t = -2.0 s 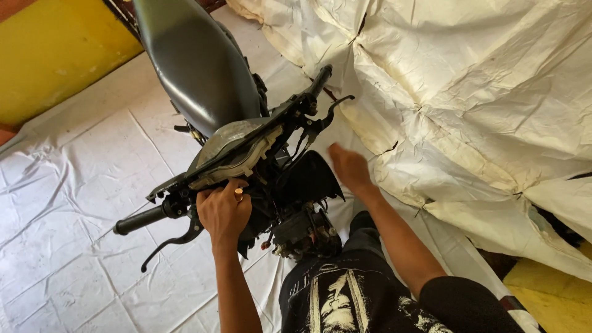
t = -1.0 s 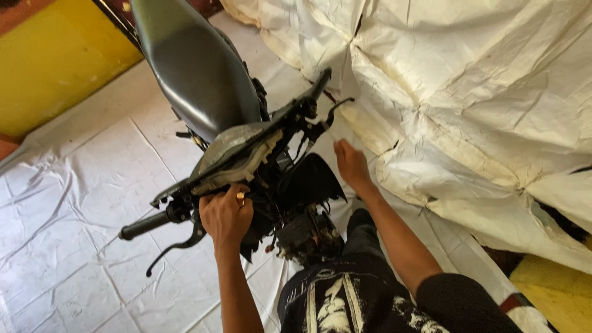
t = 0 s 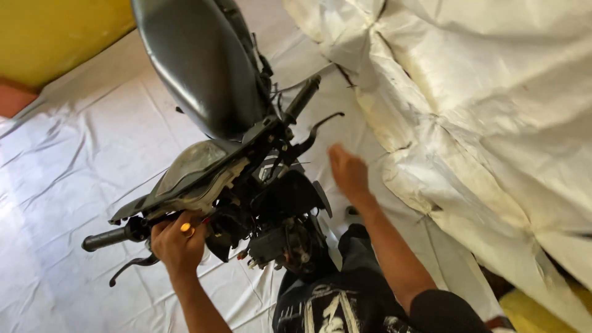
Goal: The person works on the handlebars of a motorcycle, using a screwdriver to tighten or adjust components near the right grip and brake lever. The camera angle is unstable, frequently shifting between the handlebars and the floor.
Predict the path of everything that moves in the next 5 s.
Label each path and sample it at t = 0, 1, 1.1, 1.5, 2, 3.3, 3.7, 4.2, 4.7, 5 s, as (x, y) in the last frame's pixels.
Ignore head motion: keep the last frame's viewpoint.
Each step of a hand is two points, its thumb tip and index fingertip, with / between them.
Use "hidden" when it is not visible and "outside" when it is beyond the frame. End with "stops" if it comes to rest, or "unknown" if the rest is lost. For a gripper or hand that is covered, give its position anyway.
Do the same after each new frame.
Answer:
small clear spray bottle with gold top: (188, 233) (194, 265) (196, 270) (197, 275) (190, 261) (309, 245) (297, 219) (283, 208) (276, 209) (276, 212)
thin toothbrush-like cleaning brush: hidden (318, 154) (334, 131) hidden hidden (336, 136) (332, 142) (332, 144) stops
left hand: (201, 224)/(199, 223) (188, 249)/(187, 242) (191, 255)/(189, 245) (190, 252)/(188, 245) (200, 250)/(193, 243) (270, 216)/(284, 218) (309, 209)/(275, 193) (285, 198)/(269, 186) (274, 201)/(259, 188) (281, 201)/(266, 191)
right hand: (330, 152)/(333, 158) (330, 158)/(330, 160) (343, 144)/(344, 151) (340, 154)/(339, 157) (349, 157)/(343, 156) (342, 147)/(347, 158) (340, 153)/(343, 164) (333, 169)/(336, 176) (341, 171)/(334, 165) (338, 162)/(342, 171)

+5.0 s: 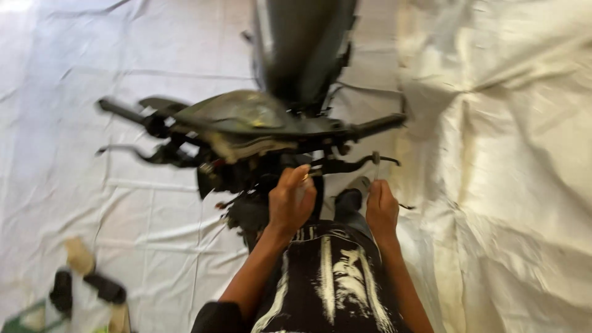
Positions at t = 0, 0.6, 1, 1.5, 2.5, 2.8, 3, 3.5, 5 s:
small clear spray bottle with gold top: (302, 189) (283, 171) (292, 161) (292, 164) (285, 155) (287, 156) (289, 153) stops
thin toothbrush-like cleaning brush: (376, 167) (358, 165) (352, 161) (350, 162) (356, 167) (354, 168) (353, 163) (355, 159) (358, 160)
left hand: (311, 182)/(309, 167) (294, 161)/(287, 162) (304, 159)/(301, 150) (306, 152)/(299, 156) (294, 145)/(301, 130) (292, 146)/(299, 132) (293, 149)/(299, 136) (296, 147)/(294, 144) (294, 145)/(294, 138)
right hand: (373, 185)/(369, 193) (359, 179)/(356, 188) (359, 171)/(348, 187) (355, 173)/(343, 189) (359, 183)/(347, 196) (358, 182)/(345, 195) (357, 171)/(344, 186) (360, 171)/(345, 187) (356, 174)/(349, 180)

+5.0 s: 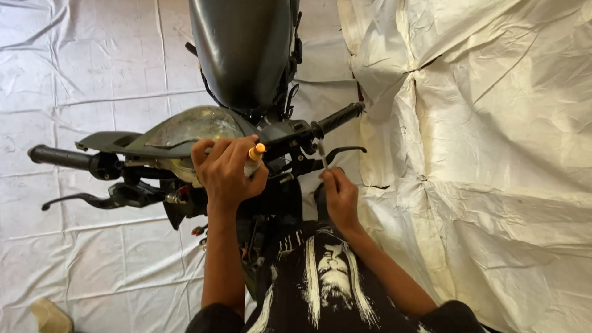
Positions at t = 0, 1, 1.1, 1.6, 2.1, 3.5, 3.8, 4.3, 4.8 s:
small clear spray bottle with gold top: (253, 161) (252, 165) (252, 164) (251, 166) (249, 166) (245, 165) (241, 166) stops
thin toothbrush-like cleaning brush: (324, 158) (314, 166) (316, 164) (314, 169) (307, 162) (306, 161) (305, 164) (309, 169) (309, 170)
right hand: (325, 172)/(319, 179) (323, 177)/(333, 185) (320, 174)/(331, 181) (324, 179)/(331, 189) (311, 169)/(321, 180) (313, 167)/(318, 178) (310, 170)/(313, 173) (317, 176)/(321, 184) (319, 180)/(322, 185)

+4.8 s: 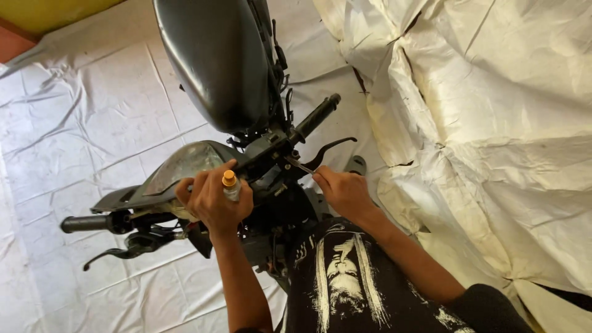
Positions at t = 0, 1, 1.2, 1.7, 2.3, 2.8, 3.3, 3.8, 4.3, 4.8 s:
thin toothbrush-like cleaning brush: (303, 167) (303, 162) (305, 162) (307, 161) (328, 153) (310, 169) (298, 166) (298, 165) (304, 165) (303, 163)
right hand: (315, 174)/(322, 178) (311, 159)/(312, 157) (313, 159)/(316, 157) (319, 156)/(320, 155) (343, 160)/(333, 173) (312, 176)/(304, 188) (302, 170)/(292, 182) (302, 163)/(294, 176) (310, 171)/(305, 184) (311, 172)/(305, 186)

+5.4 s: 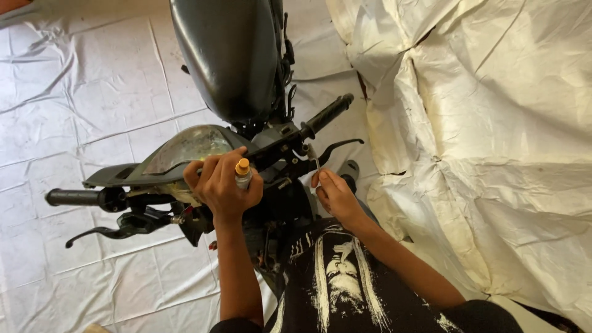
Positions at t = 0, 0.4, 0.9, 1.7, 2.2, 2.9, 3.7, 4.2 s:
small clear spray bottle with gold top: (243, 176) (242, 179) (258, 195) (267, 186) (261, 188) (268, 187) (283, 187) (282, 190)
left hand: (247, 165)/(246, 159) (246, 167)/(244, 164) (276, 190)/(270, 187) (264, 176)/(263, 157) (259, 177)/(256, 159) (288, 184)/(263, 160) (290, 181)/(281, 162) (292, 182)/(284, 166)
right hand: (323, 169)/(313, 187) (320, 162)/(314, 186) (318, 169)/(320, 199) (328, 182)/(320, 162) (329, 179)/(321, 163) (326, 175)/(313, 159) (325, 176)/(315, 159) (324, 181)/(312, 163)

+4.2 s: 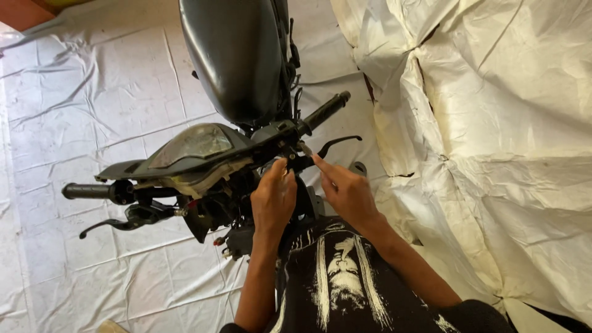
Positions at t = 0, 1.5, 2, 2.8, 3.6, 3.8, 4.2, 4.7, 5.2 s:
small clear spray bottle with gold top: (283, 182) (235, 174) stops
thin toothbrush-like cleaning brush: (310, 153) (310, 146) (313, 150) (312, 148) (294, 155) (293, 148) (295, 152) (294, 149) (298, 153)
left hand: (293, 175)/(285, 158) (252, 157)/(237, 150) (251, 157)/(236, 152) stops
right hand: (324, 173)/(311, 155) (323, 162)/(311, 146) (326, 167)/(314, 151) (323, 165)/(313, 151) (306, 171)/(294, 157) (306, 162)/(294, 150) (307, 168)/(298, 154) (306, 165)/(295, 149) (308, 170)/(298, 154)

